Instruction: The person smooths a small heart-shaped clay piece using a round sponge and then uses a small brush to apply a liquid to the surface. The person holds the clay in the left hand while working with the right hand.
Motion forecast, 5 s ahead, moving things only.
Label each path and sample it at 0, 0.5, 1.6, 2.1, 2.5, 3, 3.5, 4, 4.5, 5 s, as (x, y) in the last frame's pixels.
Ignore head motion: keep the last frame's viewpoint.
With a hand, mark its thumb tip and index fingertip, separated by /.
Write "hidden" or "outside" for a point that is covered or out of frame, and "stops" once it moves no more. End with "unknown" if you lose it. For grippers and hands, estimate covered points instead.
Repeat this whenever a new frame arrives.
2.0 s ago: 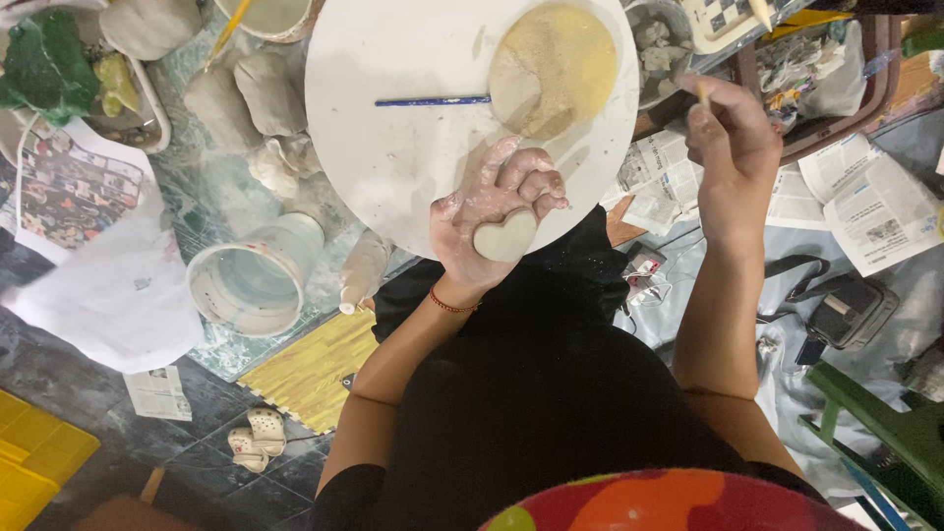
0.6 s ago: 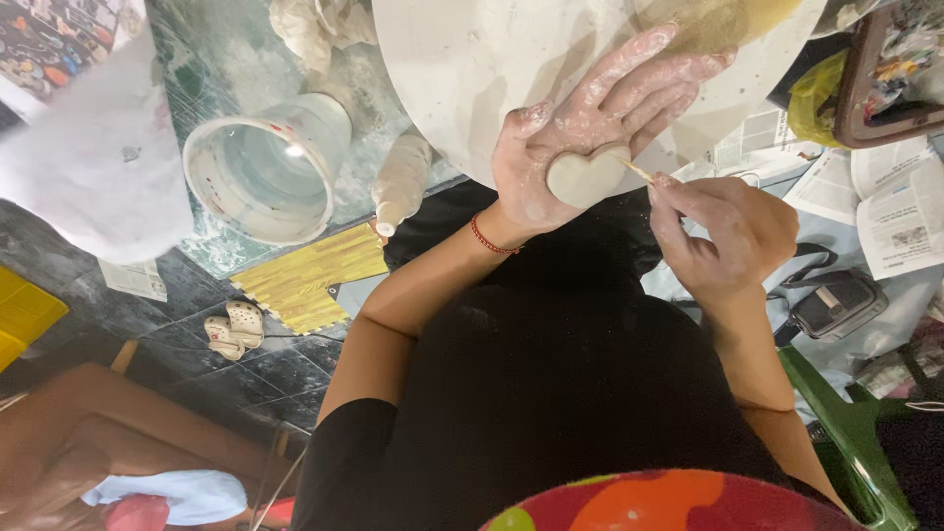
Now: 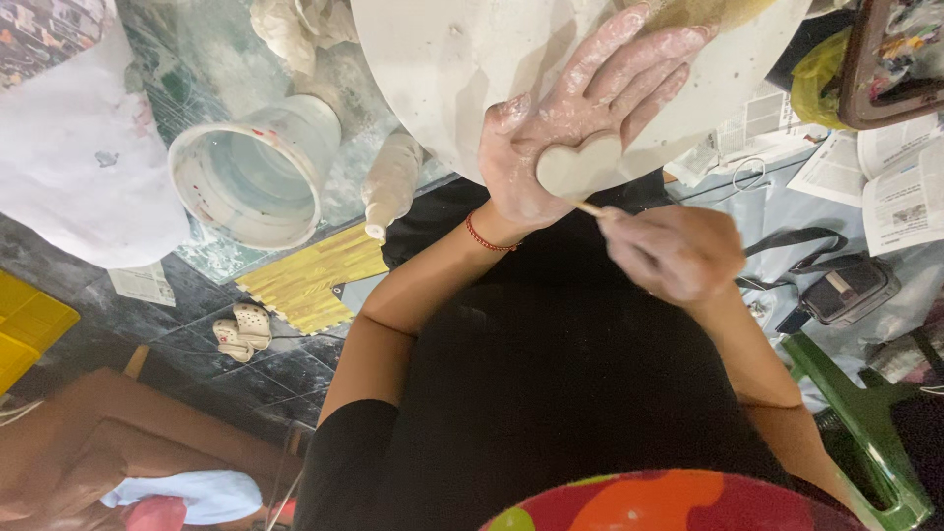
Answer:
small yellow-handled brush: (594, 211) (608, 189) (630, 169) (639, 164) (594, 207) (635, 161) (643, 158) (589, 206) (642, 155) (604, 196)
left hand: (509, 103)/(624, 39) (502, 106)/(614, 32) (468, 56)/outside (477, 73)/(595, 3) (471, 68)/outside (479, 80)/(615, 4) (489, 98)/(614, 26) (493, 108)/(611, 35) (495, 102)/(617, 37) (497, 95)/(620, 33)
right hand: (609, 219)/(618, 219) (622, 203)/(630, 199) (646, 183)/(661, 185) (650, 180)/(665, 183) (605, 215)/(621, 221) (647, 175)/(659, 176) (661, 169)/(669, 168) (612, 216)/(622, 213) (655, 168)/(667, 163) (614, 204)/(625, 197)

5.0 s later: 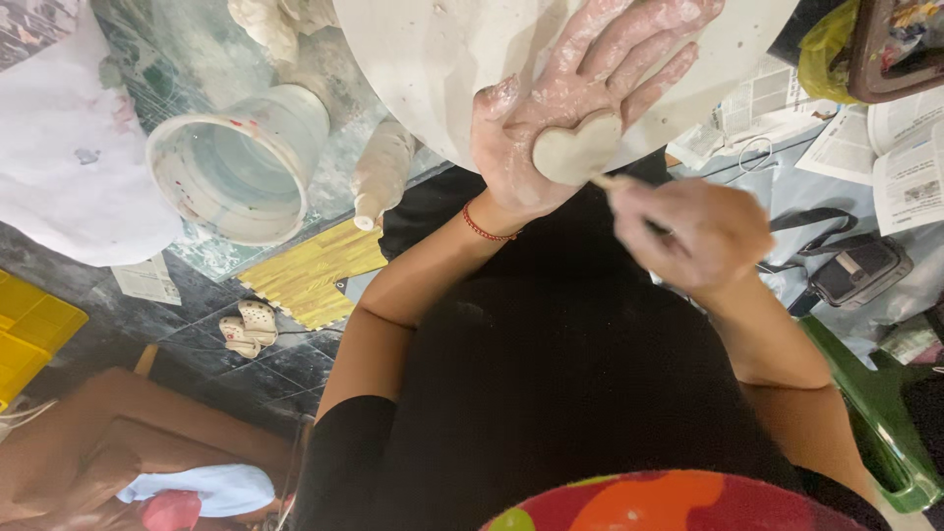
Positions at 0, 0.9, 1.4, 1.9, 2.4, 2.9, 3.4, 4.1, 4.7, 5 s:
small yellow-handled brush: (606, 183) (590, 181) (585, 195) (585, 201) (612, 195) (618, 179) (600, 184) (616, 168) (613, 177) (617, 179)
left hand: (492, 79)/(621, 8) (495, 59)/outside (474, 50)/outside (478, 47)/outside (481, 39)/outside (483, 54)/outside (493, 90)/(598, 21) (503, 90)/(611, 22) (492, 90)/(606, 24) (488, 92)/(605, 21)
right hand: (617, 191)/(628, 183) (606, 200)/(616, 189) (605, 205)/(616, 206) (605, 210)/(621, 211) (615, 215)/(634, 204) (622, 185)/(639, 192) (615, 193)/(626, 197) (623, 185)/(638, 183) (606, 234)/(613, 200) (618, 191)/(634, 195)

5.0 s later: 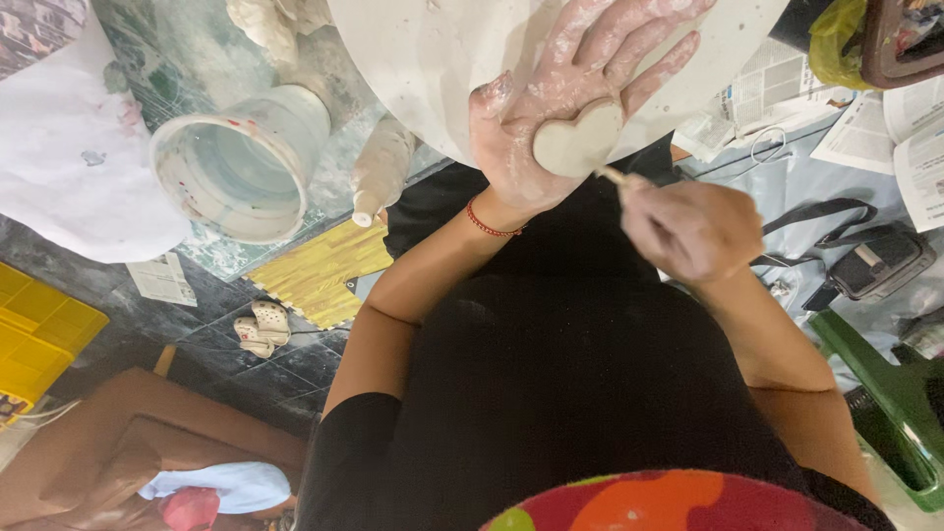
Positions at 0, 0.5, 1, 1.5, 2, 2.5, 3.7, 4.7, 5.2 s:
heart-shaped clay piece: (577, 142) (576, 144) (585, 140) (584, 142) (585, 144) (586, 142) (587, 151) (592, 165) (580, 177)
small yellow-handled brush: (615, 176) (586, 200) (602, 171) (594, 166) (571, 187) (789, 72) outside (670, 151) (645, 185)
left hand: (481, 91)/(596, 16) (484, 88)/(596, 15) (503, 88)/(621, 21) (523, 90)/(634, 20) (524, 90)/(642, 19) (520, 85)/(635, 3) (512, 98)/(616, 31) (488, 50)/outside (472, 49)/outside
right hand: (616, 188)/(631, 192) (602, 208)/(618, 209) (607, 186)/(622, 182) (609, 183)/(623, 180) (590, 203)/(603, 189) (803, 72)/(831, 62) outside (577, 221)/(647, 112) (568, 208)/(634, 144)

